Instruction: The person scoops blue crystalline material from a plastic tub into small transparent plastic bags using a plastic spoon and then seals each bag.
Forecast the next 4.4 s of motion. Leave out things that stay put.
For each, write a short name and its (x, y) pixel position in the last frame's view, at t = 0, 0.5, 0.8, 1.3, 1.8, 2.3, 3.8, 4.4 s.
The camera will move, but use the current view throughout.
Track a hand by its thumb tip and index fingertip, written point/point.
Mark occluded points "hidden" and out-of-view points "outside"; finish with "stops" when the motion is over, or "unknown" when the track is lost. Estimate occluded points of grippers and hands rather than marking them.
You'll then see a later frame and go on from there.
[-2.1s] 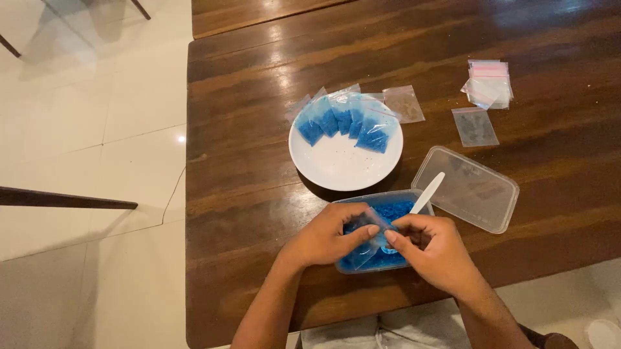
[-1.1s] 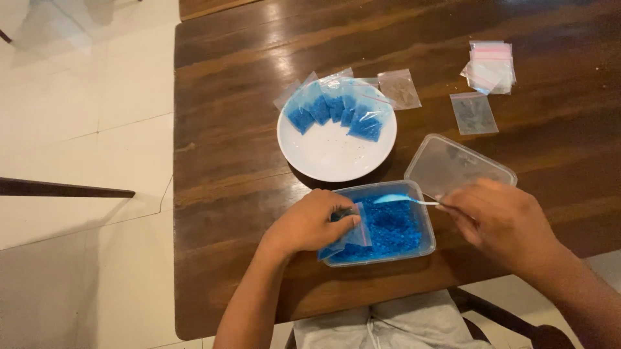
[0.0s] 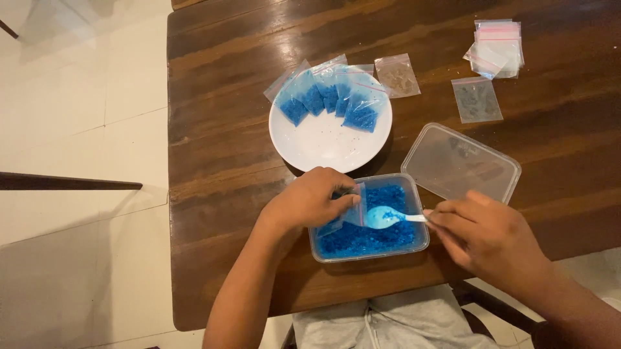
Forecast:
white plastic spoon: (414, 218) (417, 208) (408, 220) (391, 225) (355, 295) stops
small zip bag of blue crystals: (343, 213) (340, 217) (337, 215) (335, 201) (341, 206) (346, 208) (351, 202) (352, 217)
left hand: (360, 198)/(350, 212) (356, 201)/(342, 216) (353, 200)/(346, 213) (335, 186)/(344, 203) (356, 235)/(356, 198) (358, 251)/(350, 207) (365, 234)/(348, 204) (334, 200)/(342, 212)
right hand: (432, 227)/(428, 217) (442, 218)/(437, 209) (434, 227)/(429, 216) (410, 220)/(404, 200) (355, 198)/(350, 197) (366, 189)/(349, 192) (365, 205)/(360, 192) (360, 205)/(352, 200)

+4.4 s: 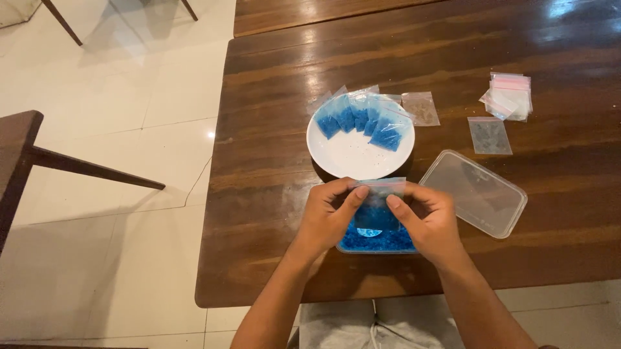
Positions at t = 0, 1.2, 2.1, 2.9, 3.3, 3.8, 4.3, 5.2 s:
white plastic spoon: (370, 232) (370, 232) (387, 193) (385, 211) (390, 206) (411, 195) (339, 197) (385, 157)
small zip bag of blue crystals: (378, 205) (331, 208) (320, 193) (332, 210) (330, 207) (332, 210) (335, 213) (327, 207)
left hand: (366, 186)/(371, 199) (350, 227)/(339, 201) (336, 213)/(329, 188) (350, 233)/(340, 201) (352, 230)/(339, 198) (358, 236)/(341, 195) (352, 226)/(337, 204) (347, 224)/(336, 206)
right hand: (387, 195)/(379, 192) (454, 175)/(467, 167) (425, 202)/(418, 201) (424, 220)/(420, 221) (435, 211)/(432, 212) (484, 196)/(476, 196) (357, 228)/(355, 218) (469, 159)/(458, 171)

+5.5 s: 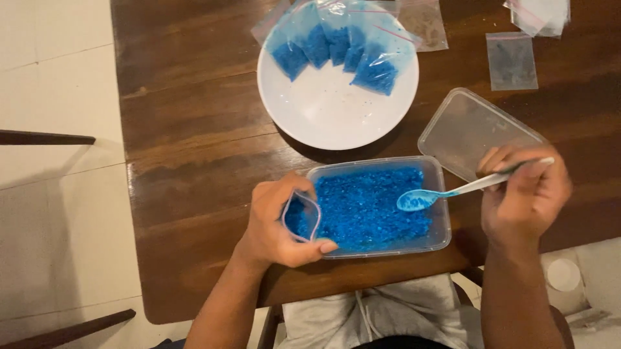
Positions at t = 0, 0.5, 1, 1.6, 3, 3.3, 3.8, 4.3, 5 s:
white plastic spoon: (466, 188) (435, 196) (437, 189) (456, 180) (305, 196) (285, 204) (303, 187) (423, 174) (449, 207)
small zip bag of blue crystals: (301, 217) (300, 215) (300, 215) (303, 214) (265, 244) (263, 247) (268, 237) (276, 248) (421, 176)
left hand: (332, 246)/(314, 205) (330, 242)/(315, 202) (329, 243)/(314, 202) (338, 249)/(315, 196) (242, 239)/(294, 232) (241, 240)/(289, 241) (248, 223)/(295, 230) (275, 246)/(299, 226) (416, 152)/(385, 152)
right hand: (536, 163)/(505, 168) (475, 166)/(458, 176) (482, 157)/(461, 165) (529, 139)/(512, 141) (309, 175)/(315, 184) (270, 166)/(286, 185) (321, 128)/(319, 159) (453, 161)/(456, 147) (484, 178)/(462, 171)

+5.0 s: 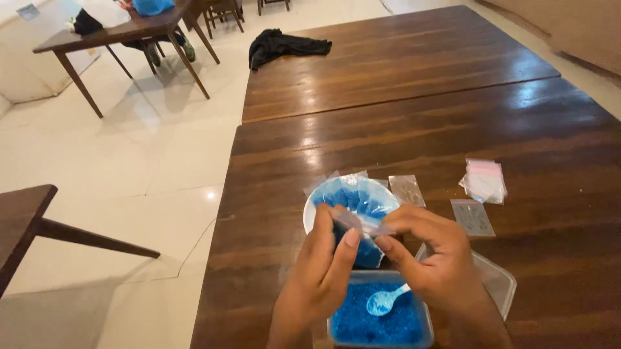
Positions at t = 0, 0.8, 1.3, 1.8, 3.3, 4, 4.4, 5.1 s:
small zip bag of blue crystals: (360, 239) (365, 248) (366, 239) (368, 239) (348, 211) (322, 204) (321, 215) (321, 215)
left hand: (353, 227)/(352, 235) (347, 239)/(354, 245) (356, 230)/(362, 231) (359, 230)/(359, 231) (336, 201)/(335, 206) (314, 199)/(314, 202) (299, 209)/(299, 212) (288, 225)/(292, 235)
right hand: (376, 238)/(376, 240) (386, 240)/(373, 242) (382, 228)/(373, 230) (377, 229)/(377, 229) (407, 198)/(401, 178) (471, 173)/(467, 166) (489, 168)/(482, 164) (475, 218)/(490, 218)

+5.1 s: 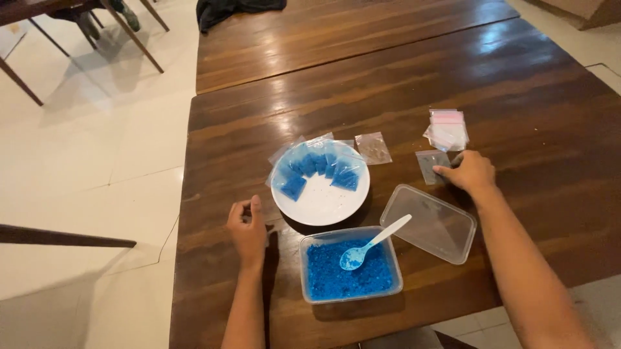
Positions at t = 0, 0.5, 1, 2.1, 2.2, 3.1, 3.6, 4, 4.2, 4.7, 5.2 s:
small clear zip bag: (434, 167) (416, 160) (325, 245) (339, 297) (341, 299) (342, 297) (344, 299) (343, 291) (342, 291) (339, 294) (280, 250)
left hand: (254, 196)/(259, 206) (250, 206)/(259, 210) (319, 237)/(324, 240) (340, 287)/(337, 290) (339, 283)/(344, 286) (349, 316)/(341, 298) (355, 330)/(367, 278) (368, 330)/(363, 259) (365, 324)/(365, 257) (360, 328)/(354, 281) (296, 265)/(286, 229)
right hand: (440, 168)/(453, 166) (424, 162)/(439, 156) (343, 241)/(356, 231) (347, 290)/(339, 274) (349, 280)/(341, 264) (359, 304)/(351, 303) (358, 311)/(351, 310) (359, 308)/(357, 313) (362, 307)/(356, 314) (368, 294)/(345, 292) (390, 219)/(393, 199)

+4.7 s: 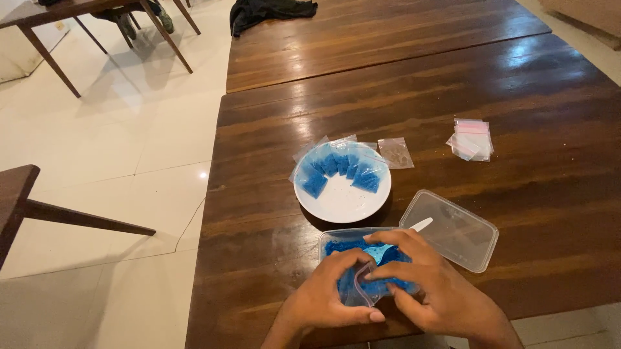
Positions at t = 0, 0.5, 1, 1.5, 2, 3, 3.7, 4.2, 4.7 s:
white plastic spoon: (400, 239) (400, 239) (366, 230) (361, 205) (359, 218) (358, 215) (360, 194) (323, 215) (284, 222)
small clear zip bag: (361, 286) (304, 240) (311, 219) (311, 230) (319, 232) (326, 239) (332, 242) (333, 243) (315, 243)
left hand: (382, 318)/(375, 275) (319, 255)/(310, 221) (328, 230)/(319, 201) (326, 246)/(318, 212) (338, 254)/(322, 218) (349, 261)/(329, 224) (357, 258)/(332, 227) (352, 256)/(335, 232) (324, 252)/(329, 231)
right hand: (390, 288)/(368, 283) (413, 219)/(417, 201) (385, 229)/(388, 213) (393, 195)/(385, 211) (374, 217)/(381, 237) (379, 207)/(377, 221) (410, 183)/(405, 195) (355, 232)/(348, 231) (344, 232)/(341, 233)

